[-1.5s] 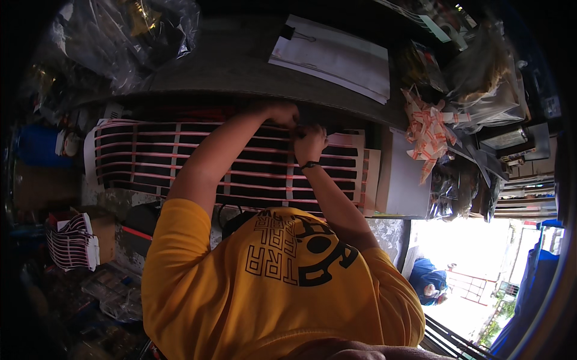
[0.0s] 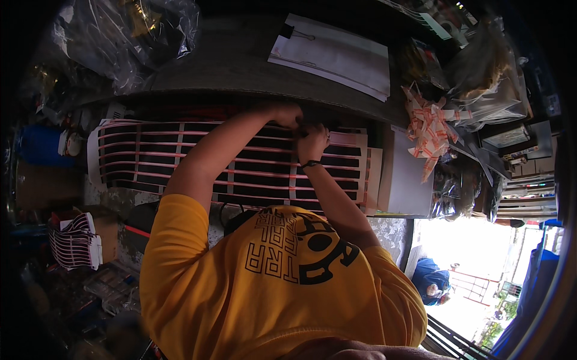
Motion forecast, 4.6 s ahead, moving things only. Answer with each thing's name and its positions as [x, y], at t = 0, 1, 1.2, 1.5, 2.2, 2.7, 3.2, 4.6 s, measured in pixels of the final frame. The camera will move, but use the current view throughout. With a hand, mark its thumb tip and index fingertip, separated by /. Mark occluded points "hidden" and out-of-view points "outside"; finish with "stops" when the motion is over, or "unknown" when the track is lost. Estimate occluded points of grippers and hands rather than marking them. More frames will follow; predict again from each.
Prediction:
left hand: [295, 130]/[298, 125] [296, 124]/[298, 123] [294, 122]/[299, 119] [291, 131]/[299, 120] [293, 128]/[294, 116] [292, 130]/[289, 118] [292, 130]/[288, 118] [298, 129]/[295, 119]

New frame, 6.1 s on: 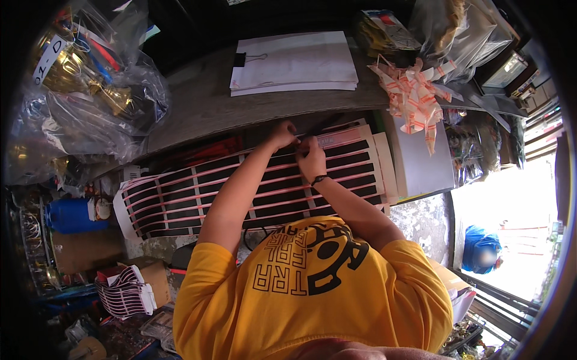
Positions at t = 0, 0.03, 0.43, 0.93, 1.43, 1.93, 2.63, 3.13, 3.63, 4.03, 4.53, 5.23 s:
left hand: [299, 143]/[294, 131] [299, 143]/[294, 131] [298, 137]/[295, 128] [296, 139]/[292, 126] [296, 138]/[290, 126] [296, 136]/[288, 126] [290, 148]/[295, 131] stops
right hand: [300, 152]/[301, 146] [300, 151]/[301, 145] [295, 150]/[299, 138] [299, 147]/[299, 145] [301, 146]/[300, 144] [305, 146]/[302, 139] [298, 150]/[301, 142] [297, 150]/[300, 145] [300, 149]/[299, 142] [300, 149]/[298, 143] [309, 135]/[311, 133] [441, 105]/[442, 97]

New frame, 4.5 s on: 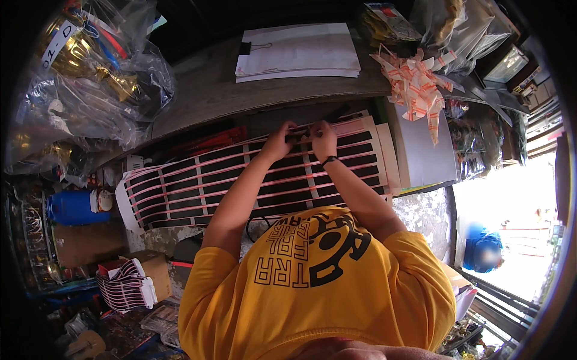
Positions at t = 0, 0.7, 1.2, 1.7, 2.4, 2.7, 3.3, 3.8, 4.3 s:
black ribbon strip: [330, 117] [319, 125] stops
right hand: [313, 129]/[314, 127] [442, 96]/[442, 88] [425, 89]/[419, 81] [436, 94]/[421, 82] [431, 85]/[429, 76] [432, 80]/[431, 74] [418, 83]/[414, 72] [422, 79]/[411, 73] [418, 73]/[411, 66]

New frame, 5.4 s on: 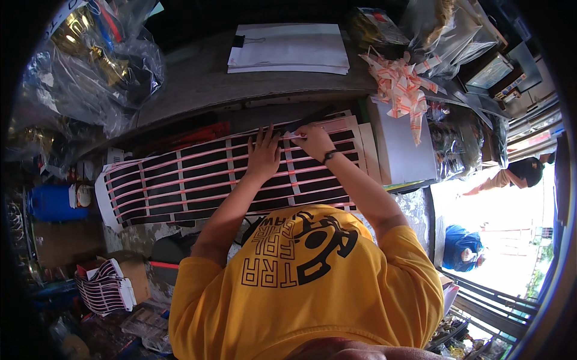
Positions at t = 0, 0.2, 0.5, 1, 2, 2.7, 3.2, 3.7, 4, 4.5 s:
white tape strip with orange print: [292, 171] [291, 170] [293, 170] [295, 172] [302, 177] [306, 182] [317, 199] [372, 198] [388, 176] [427, 106]
left hand: [277, 148]/[277, 133] [278, 154]/[276, 138] [280, 154]/[280, 137] [280, 154]/[280, 138] [281, 153]/[280, 138] [283, 163]/[278, 147] stops
right hand: [294, 138]/[298, 132] [284, 136]/[291, 134] [288, 142]/[291, 141] [296, 153]/[297, 152] [321, 184]/[324, 181] [326, 190]/[328, 186] [347, 209]/[349, 207] [400, 206]/[399, 206] [455, 214]/[458, 210] [421, 127]/[428, 116]

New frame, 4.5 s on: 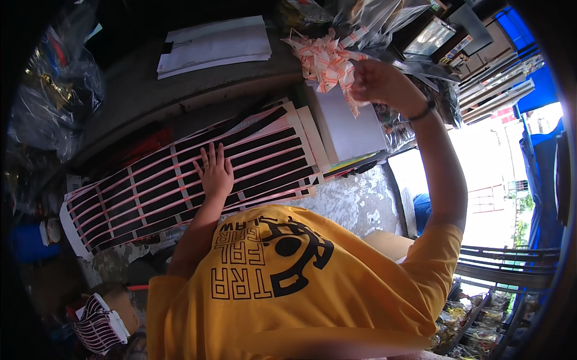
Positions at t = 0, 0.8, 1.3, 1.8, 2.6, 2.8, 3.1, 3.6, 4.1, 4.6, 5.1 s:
white tape strip with orange print: [358, 76] [369, 133] [337, 42] [340, 47] hidden hidden hidden hidden hidden hidden hidden
left hand: [227, 160]/[220, 145] [227, 161]/[221, 145] [224, 161]/[218, 146] [223, 161]/[218, 145] [173, 167]/[167, 152] [172, 156]/[169, 142] [178, 155]/[175, 145] [179, 149]/[182, 143] stops
right hand: [353, 96]/[359, 85] [366, 106]/[369, 98] [331, 66]/[334, 39] [332, 62]/[351, 22] [195, 150]/[195, 141] [188, 152]/[186, 141] [190, 153]/[189, 141] [191, 151]/[189, 143] [186, 149]/[190, 141] [187, 150]/[189, 143] [184, 148]/[189, 146]

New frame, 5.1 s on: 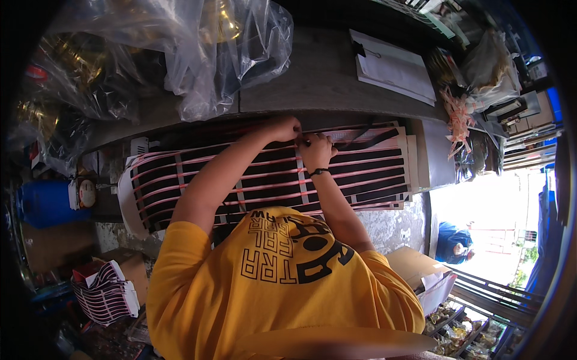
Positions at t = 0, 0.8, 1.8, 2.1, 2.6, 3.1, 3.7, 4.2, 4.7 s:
white tape strip with orange print: [301, 177] [301, 177] [302, 178] [302, 176] [303, 179] [303, 181] [302, 178] [308, 167] [312, 178]
left hand: [296, 136]/[297, 134] [300, 136]/[298, 133] [292, 161]/[290, 142] [292, 157]/[290, 139] [294, 157]/[291, 138] [294, 158]/[290, 138] [292, 156]/[291, 137] stops
right hand: [301, 140]/[305, 140] [301, 140]/[302, 139] [296, 138]/[298, 138] [295, 134]/[298, 134] [298, 144]/[296, 140] [297, 147]/[296, 141] [308, 152]/[309, 149] [322, 170]/[324, 168] [334, 185]/[335, 184]

